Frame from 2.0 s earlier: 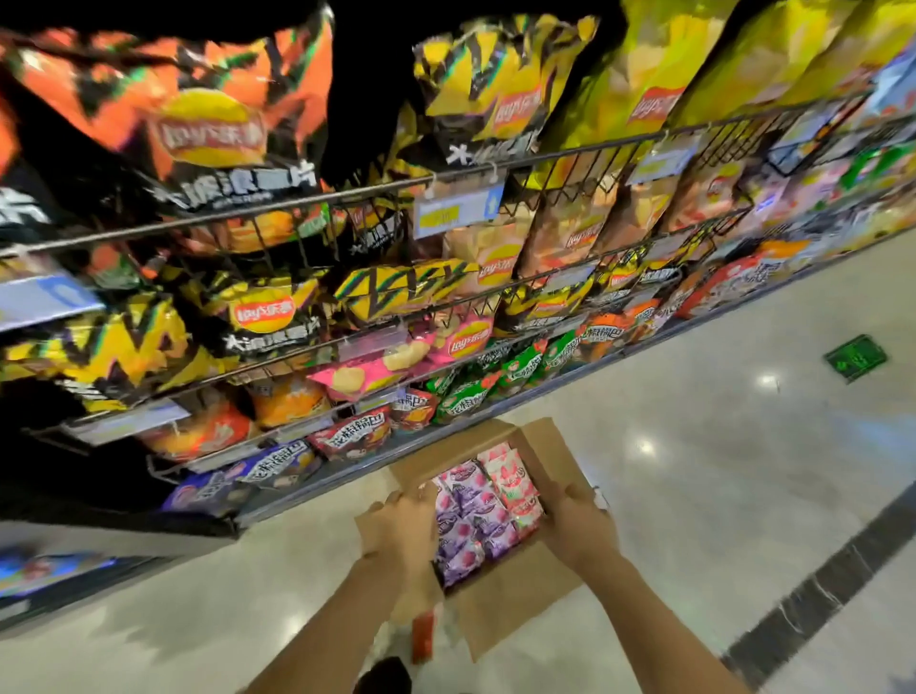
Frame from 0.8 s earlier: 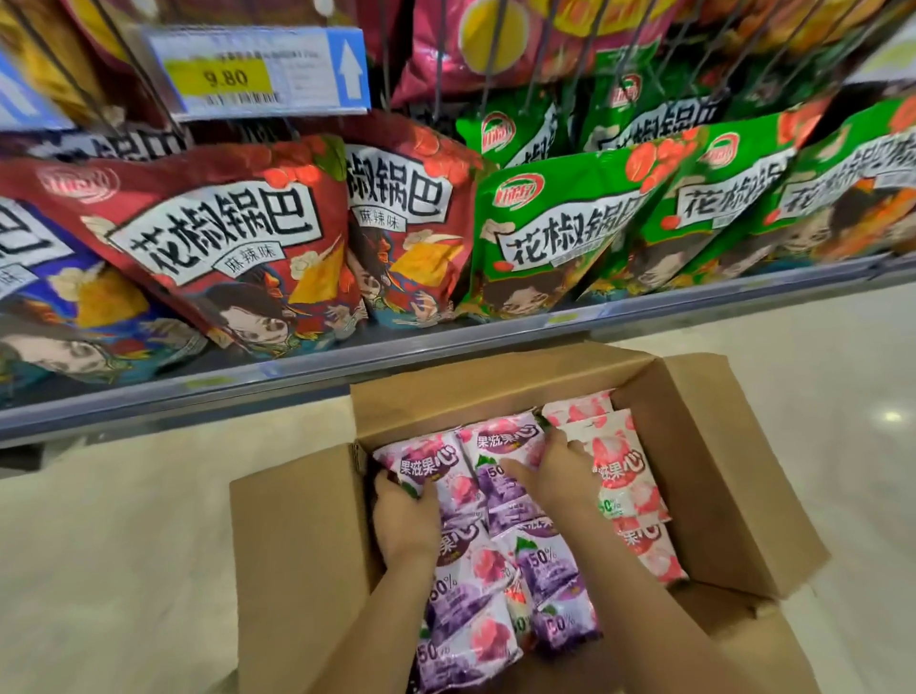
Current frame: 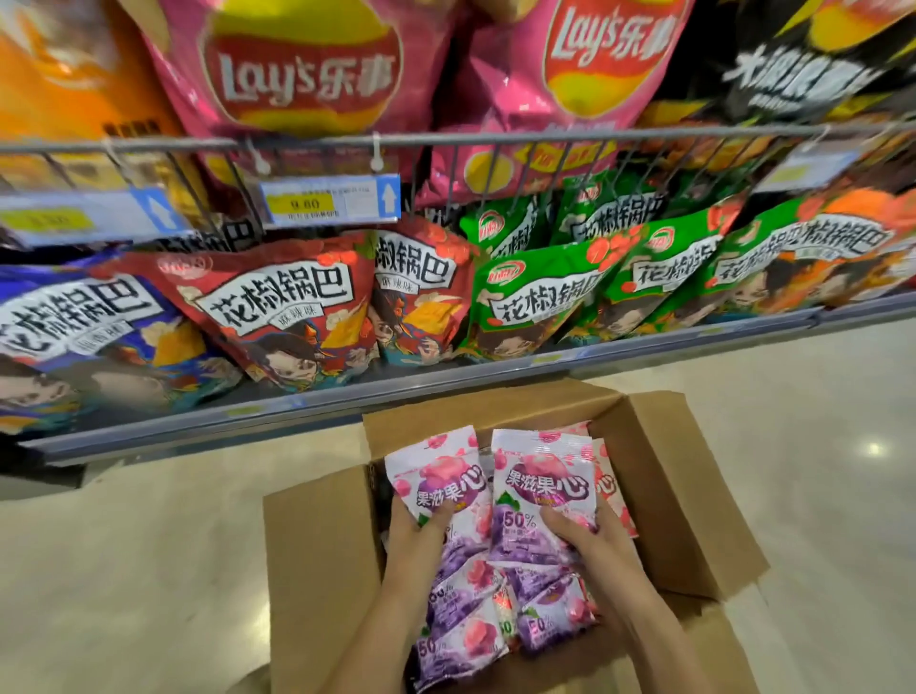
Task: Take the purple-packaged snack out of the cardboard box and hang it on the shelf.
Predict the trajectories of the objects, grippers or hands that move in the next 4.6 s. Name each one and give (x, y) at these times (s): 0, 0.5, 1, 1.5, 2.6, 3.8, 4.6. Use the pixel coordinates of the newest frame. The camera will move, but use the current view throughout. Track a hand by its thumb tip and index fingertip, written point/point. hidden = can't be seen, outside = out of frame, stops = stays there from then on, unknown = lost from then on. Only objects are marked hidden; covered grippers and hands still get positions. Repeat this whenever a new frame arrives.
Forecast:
left hand: (455, 496)/(423, 468) (658, 318)/(376, 236) unknown

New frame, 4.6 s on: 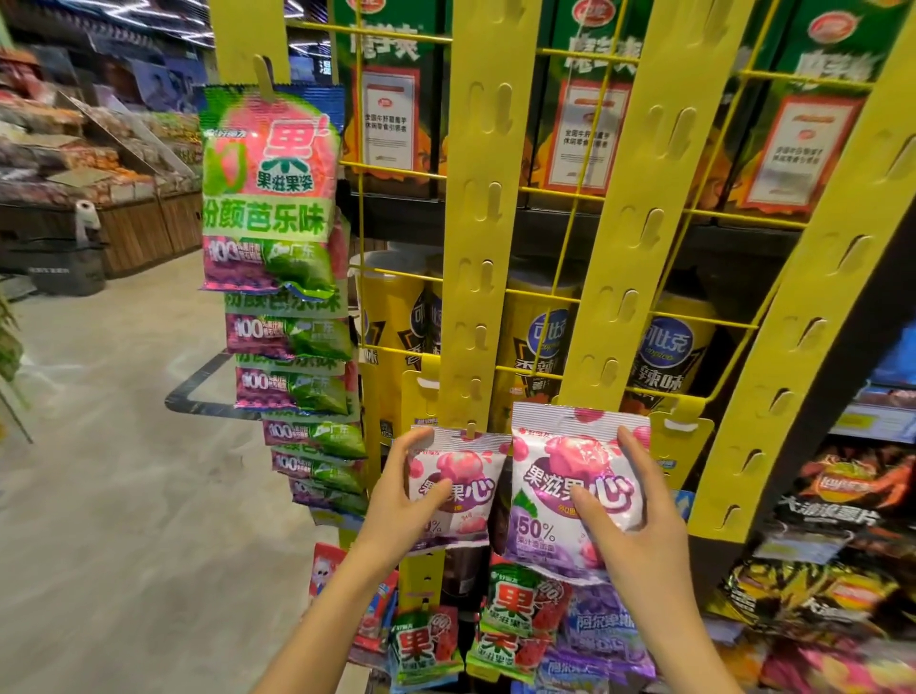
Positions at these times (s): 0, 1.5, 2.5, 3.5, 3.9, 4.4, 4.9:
purple grape candy bag: (457, 488) (451, 531) stops
purple grape candy bag: (575, 491) (472, 470) (444, 455) stops
left hand: (458, 475)/(439, 427) (456, 320)/(449, 315) (492, 571)/(502, 535) outside outside outside outside
right hand: (567, 484)/(612, 423) (473, 461)/(508, 403) (584, 564)/(589, 539) outside outside outside outside

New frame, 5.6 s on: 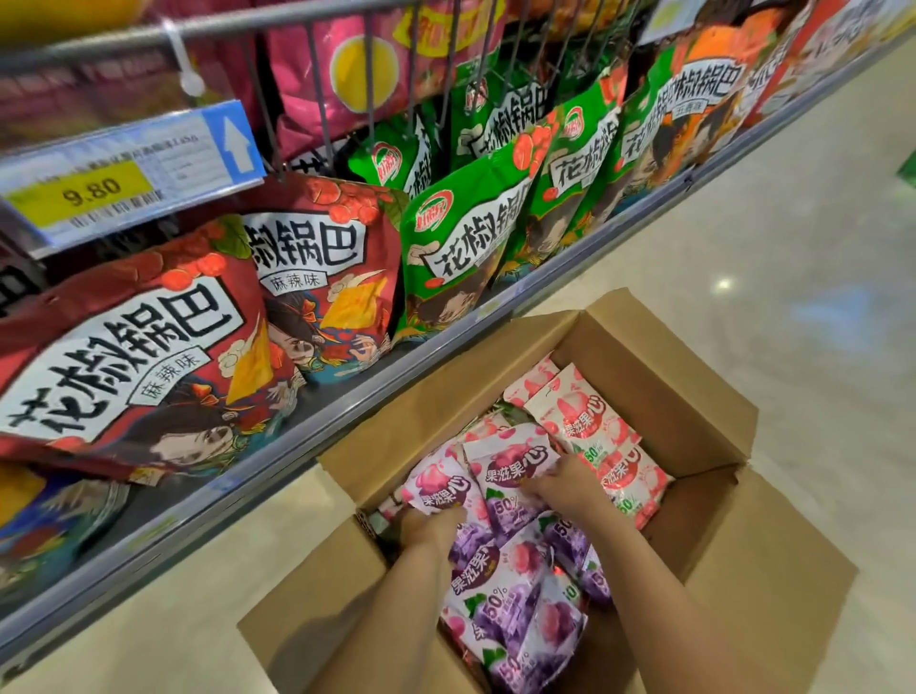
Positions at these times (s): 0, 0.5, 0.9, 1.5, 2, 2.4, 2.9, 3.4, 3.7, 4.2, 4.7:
purple grape candy bag: (447, 498) (483, 478) (543, 370) hidden hidden hidden hidden hidden hidden hidden hidden
purple grape candy bag: (515, 472) (603, 485) outside hidden hidden hidden hidden hidden hidden hidden hidden
left hand: (465, 508)/(425, 511) (521, 506)/(493, 482) (634, 417)/(500, 322) unknown
right hand: (528, 493)/(545, 488) (602, 519)/(604, 486) outside/(903, 405) unknown

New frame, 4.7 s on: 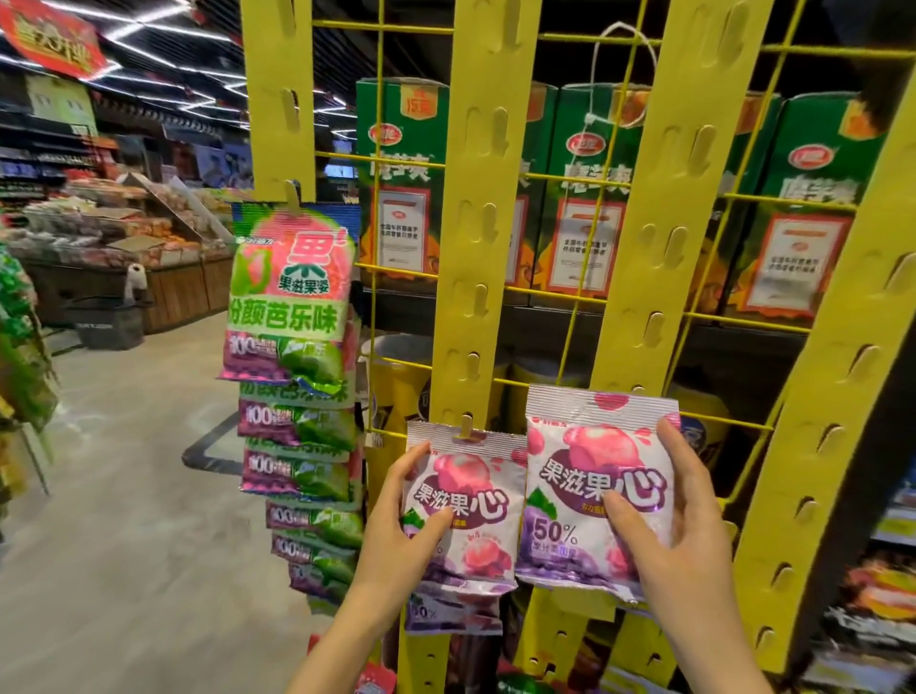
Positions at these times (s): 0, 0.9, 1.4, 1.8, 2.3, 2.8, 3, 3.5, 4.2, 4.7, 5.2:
purple grape candy bag: (465, 505) (455, 537) (455, 537) (455, 537) (455, 537) (455, 537) (455, 537) (455, 537) hidden hidden hidden
purple grape candy bag: (598, 489) (569, 480) (476, 422) (476, 437) (464, 447) (480, 467) (480, 467) (480, 467) hidden hidden hidden
left hand: (448, 502)/(433, 442) (443, 305)/(432, 239) (454, 252)/(446, 186) (452, 253)/(444, 182) (449, 291)/(445, 227) (511, 408)/(522, 375) (603, 537)/(626, 499) outside outside outside outside
right hand: (600, 487)/(655, 420) (577, 482)/(637, 407) (483, 428)/(530, 350) (480, 434)/(528, 368) (473, 452)/(523, 390) (655, 484)/(675, 438) (833, 618)/(851, 573) outside outside outside outside

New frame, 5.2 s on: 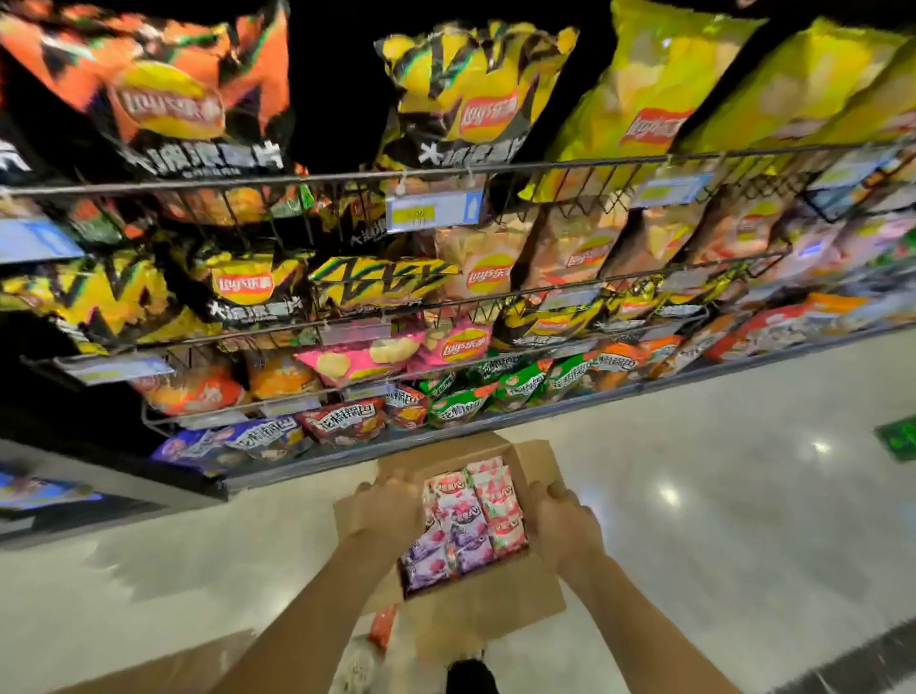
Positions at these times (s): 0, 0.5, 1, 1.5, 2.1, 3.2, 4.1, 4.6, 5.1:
purple grape candy bag: (428, 537) (428, 537) (422, 529) (419, 525) (422, 518) (355, 481) hidden hidden hidden
purple grape candy bag: (464, 517) (464, 517) (464, 517) (463, 516) (471, 505) (555, 432) hidden hidden hidden
left hand: (415, 493)/(412, 469) (413, 525)/(406, 508) (421, 534)/(395, 521) (424, 531)/(410, 531) (424, 526)/(413, 515) (364, 502)/(255, 457) unknown
right hand: (527, 515)/(531, 485) (493, 522)/(499, 507) (473, 529)/(486, 510) (464, 524)/(477, 513) (471, 514)/(482, 502) (556, 465)/(572, 411) unknown

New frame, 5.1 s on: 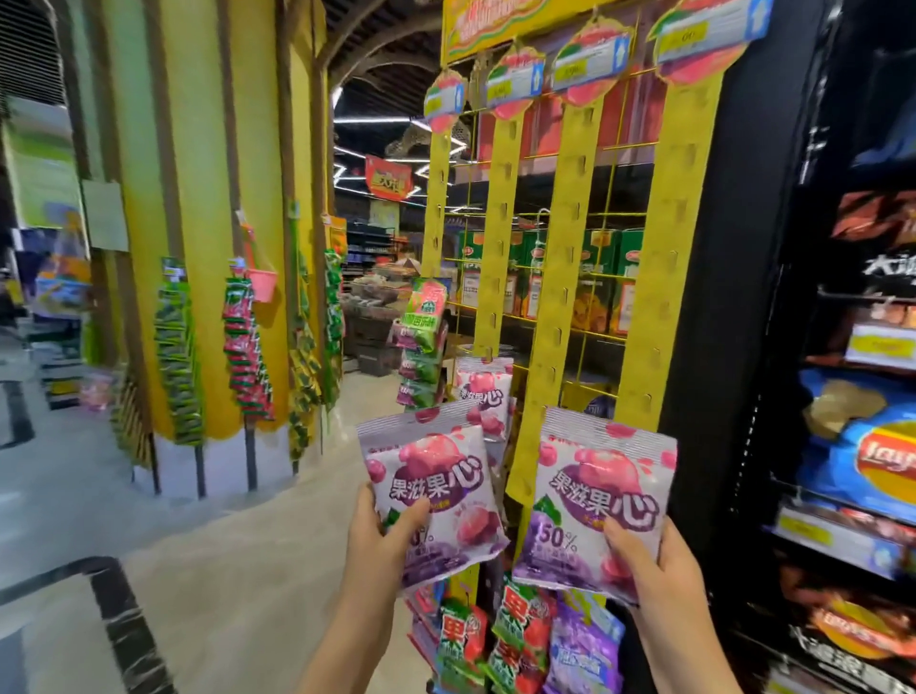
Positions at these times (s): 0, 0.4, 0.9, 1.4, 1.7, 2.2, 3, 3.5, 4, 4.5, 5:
purple grape candy bag: (434, 491) (434, 419) (463, 352) (483, 341) (481, 351) (476, 357) (467, 374) stops
purple grape candy bag: (595, 504) (558, 425) (560, 380) (549, 376) (527, 374) (527, 384) (488, 311) (494, 321) (494, 306) (496, 325) (484, 329)
left hand: (429, 493)/(398, 458) (430, 420)/(407, 392) (461, 357)/(433, 314) (484, 344)/(474, 305) (484, 353)/(476, 313) (479, 360)/(475, 326) (492, 240)/(494, 229) (492, 246)/(493, 229) (491, 248)/(491, 230) (492, 249)/(492, 232) (484, 269)/(488, 252)
right hand: (593, 519)/(603, 498) (558, 434)/(568, 422) (556, 390)/(589, 365) (552, 391)/(565, 351) (539, 391)/(533, 346) (532, 393)/(550, 357) (489, 314)/(508, 282) (492, 322)/(521, 293) (493, 308)/(520, 270) (497, 324)/(526, 287) (493, 323)/(519, 293)

